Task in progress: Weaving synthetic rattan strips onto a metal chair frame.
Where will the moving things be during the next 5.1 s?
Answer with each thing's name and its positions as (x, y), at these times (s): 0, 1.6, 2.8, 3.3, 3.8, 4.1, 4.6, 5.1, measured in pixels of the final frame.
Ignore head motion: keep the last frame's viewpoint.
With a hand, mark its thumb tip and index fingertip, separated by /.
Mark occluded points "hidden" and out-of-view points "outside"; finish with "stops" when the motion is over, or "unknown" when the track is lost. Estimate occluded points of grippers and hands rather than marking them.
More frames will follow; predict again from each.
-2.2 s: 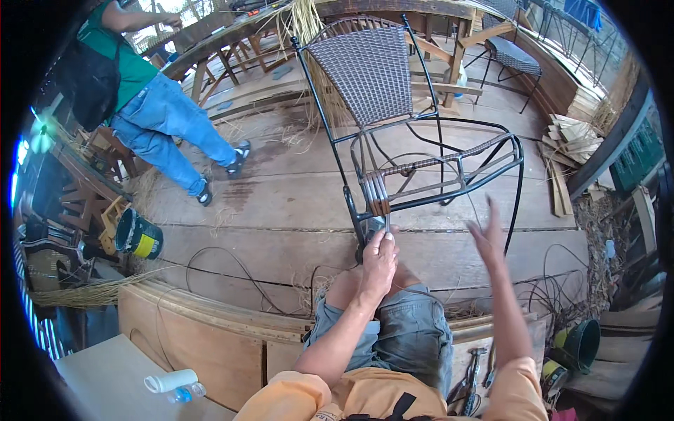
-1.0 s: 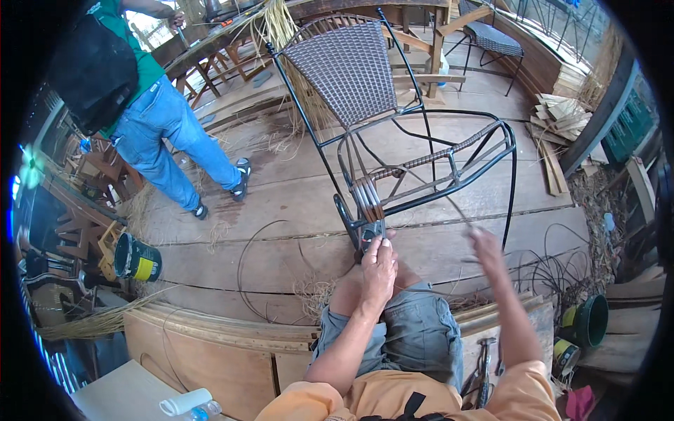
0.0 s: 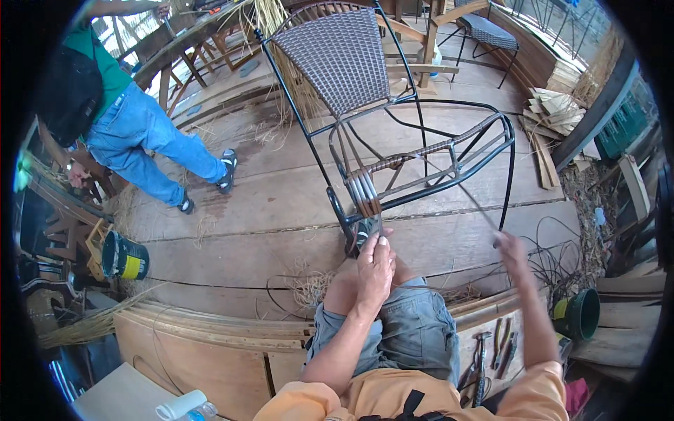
black metal chair frame with woven backrest: (379, 107) (379, 107) (406, 117) (399, 121) (406, 110) (409, 109) stops
long brown synthetic rattan strip: (476, 204) (389, 218) (388, 235) (376, 253) (356, 149) (363, 141) (444, 196) (403, 187)
left hand: (387, 240)/(394, 232) (390, 250)/(397, 248) (375, 186)/(363, 158) (378, 188)/(367, 162) (390, 204)/(373, 163) (389, 196)/(366, 165) (386, 195)/(383, 182) (385, 199)/(383, 188)
right hand: (505, 241)/(503, 243) (567, 286)/(568, 281) (405, 244)/(388, 255) (385, 266)/(381, 273) (358, 124)/(356, 144) (374, 122)/(366, 138) (426, 143)/(424, 157) (398, 225)/(392, 214)

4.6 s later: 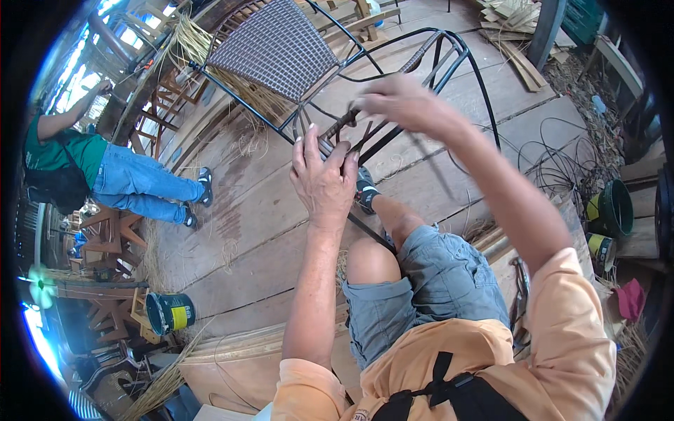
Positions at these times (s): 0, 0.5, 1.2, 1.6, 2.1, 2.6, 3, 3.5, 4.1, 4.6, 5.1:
long brown synthetic rattan strip: (405, 135) (367, 143) (402, 117) (406, 109) (427, 118) (425, 113) (463, 151) (415, 131) (424, 128) (424, 134) (420, 132)
left hand: (352, 158)/(343, 147) (351, 162)/(346, 153) (346, 159)/(344, 155) (348, 156)/(342, 152) (335, 162)/(328, 144) (356, 165)/(345, 145) (352, 157)/(347, 149) (347, 159)/(343, 155) stops
right hand: (362, 93)/(369, 107) (380, 181)/(370, 173) (379, 194)/(384, 194) (385, 208)/(388, 212) (330, 135)/(336, 145) (345, 140)/(352, 149) (611, 124)/(604, 103) (361, 175)/(351, 168) (355, 150)/(349, 149) (364, 144)/(356, 148) (367, 143)/(360, 145)

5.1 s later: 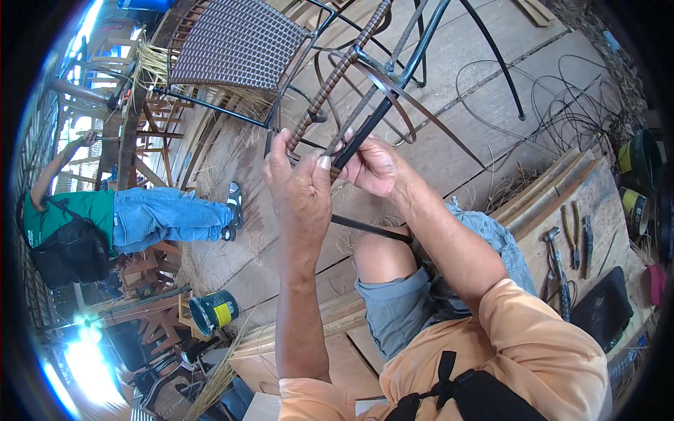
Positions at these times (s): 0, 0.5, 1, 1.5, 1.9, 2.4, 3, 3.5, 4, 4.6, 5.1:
long brown synthetic rattan strip: (411, 103) (398, 96) (407, 114) (404, 102) (378, 173) (384, 171) (368, 168) (369, 165) (364, 168) (364, 163) (363, 161)
left hand: (324, 162)/(320, 153) (327, 164)/(321, 150) (330, 156)/(323, 150) (327, 162)/(320, 149) (382, 180)/(381, 178) (387, 175)/(391, 175) (407, 208)/(419, 205) (421, 217)/(431, 215) (327, 183)/(314, 167) (320, 157)/(320, 145) (304, 159)/(314, 142)
right hand: (348, 130)/(340, 135) (387, 108)/(354, 126) (379, 165)/(373, 140) (377, 174)/(381, 165) (439, 237)/(429, 216) (440, 234)/(436, 219) (356, 164)/(358, 170) (366, 169)/(362, 160) (379, 170)/(377, 161) (376, 168)/(378, 166) (376, 164)/(376, 166)

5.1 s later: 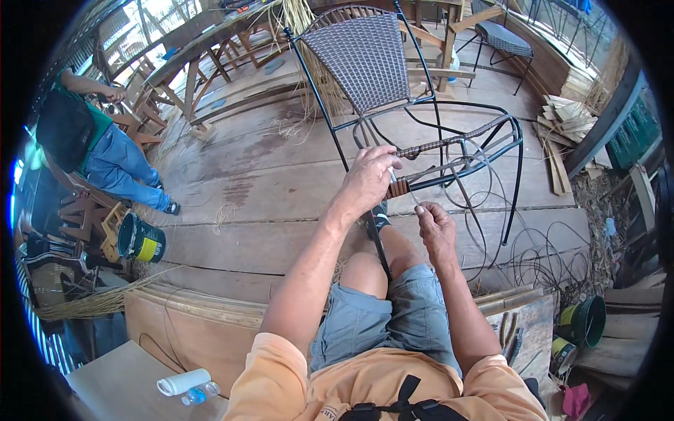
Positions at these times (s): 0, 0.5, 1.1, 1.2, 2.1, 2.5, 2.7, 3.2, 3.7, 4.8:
long brown synthetic rattan strip: (415, 200) (412, 198) (406, 203) (406, 203) (473, 164) (475, 165) (480, 168) (475, 166) (482, 168) (387, 222)
left hand: (386, 171)/(398, 166) (395, 174)/(398, 168) (392, 175)/(395, 170) (392, 176)/(395, 170) (400, 178)/(399, 171) (398, 175)/(396, 163) (399, 174)/(397, 162) (395, 175)/(394, 164) (392, 171)/(392, 163) (388, 142)/(386, 134)
right hand: (419, 208)/(415, 210) (415, 206)/(412, 202) (410, 213)/(408, 209) (410, 213)/(408, 209) (437, 202)/(440, 204) (454, 177)/(460, 177) (444, 182)/(450, 184) (418, 203)/(417, 214) (422, 191)/(426, 178) (396, 249)/(397, 257)

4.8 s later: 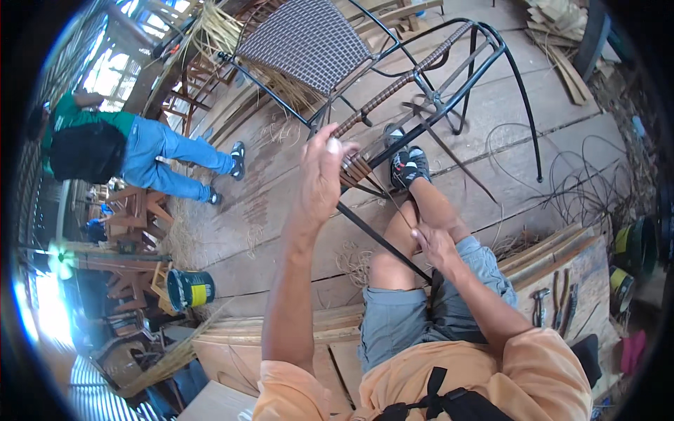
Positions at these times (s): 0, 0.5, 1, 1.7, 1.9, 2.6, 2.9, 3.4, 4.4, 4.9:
black metal chair frame with woven backrest: (365, 69) (346, 80) (362, 74) (384, 72) (375, 69) (351, 83) (350, 79) (354, 77) (339, 81) (353, 76)
long brown synthetic rattan strip: (395, 205) (388, 186) (385, 181) (343, 146) (336, 137) (339, 121) (338, 116) (341, 118) (348, 108) (344, 106)
left hand: (332, 143)/(336, 126) (351, 141)/(347, 137) (362, 160)/(358, 152) (362, 159)/(369, 147) (364, 146)/(364, 139) (338, 123)/(348, 127) (335, 133)/(338, 125) (352, 166)/(357, 155) (374, 152)/(373, 143) (366, 147)/(371, 144)
right hand: (413, 234)/(418, 239) (410, 204)/(406, 188) (394, 189)/(395, 191) (314, 118)/(319, 137) (315, 113)/(314, 129) (364, 156)/(377, 146) (360, 146)/(367, 140) (362, 139)/(369, 134) (366, 130)/(375, 124) (358, 127)/(366, 128)

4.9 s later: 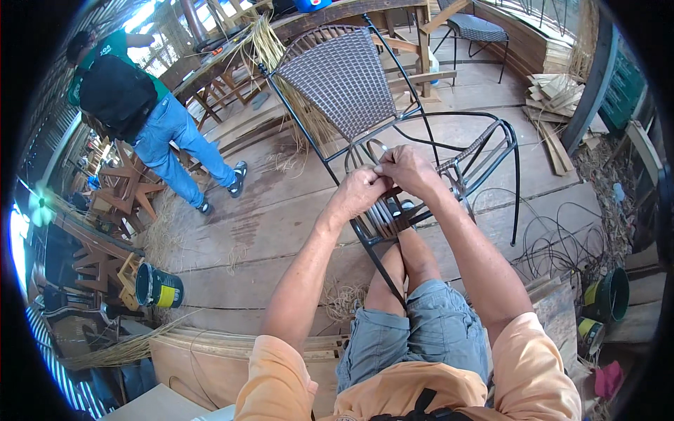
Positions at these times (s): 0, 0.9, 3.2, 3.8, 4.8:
black metal chair frame with woven backrest: (388, 126) (381, 129) (408, 142) (389, 129) (395, 140)
long brown synthetic rattan strip: (375, 147) (435, 229) (470, 214) (458, 216) (421, 159)
left hand: (385, 183)/(388, 183) (376, 165)/(376, 172) (395, 230)/(392, 227) (411, 213)/(409, 217) (371, 158)/(376, 164)
right hand: (382, 167)/(387, 169) (512, 315)/(496, 336) unknown

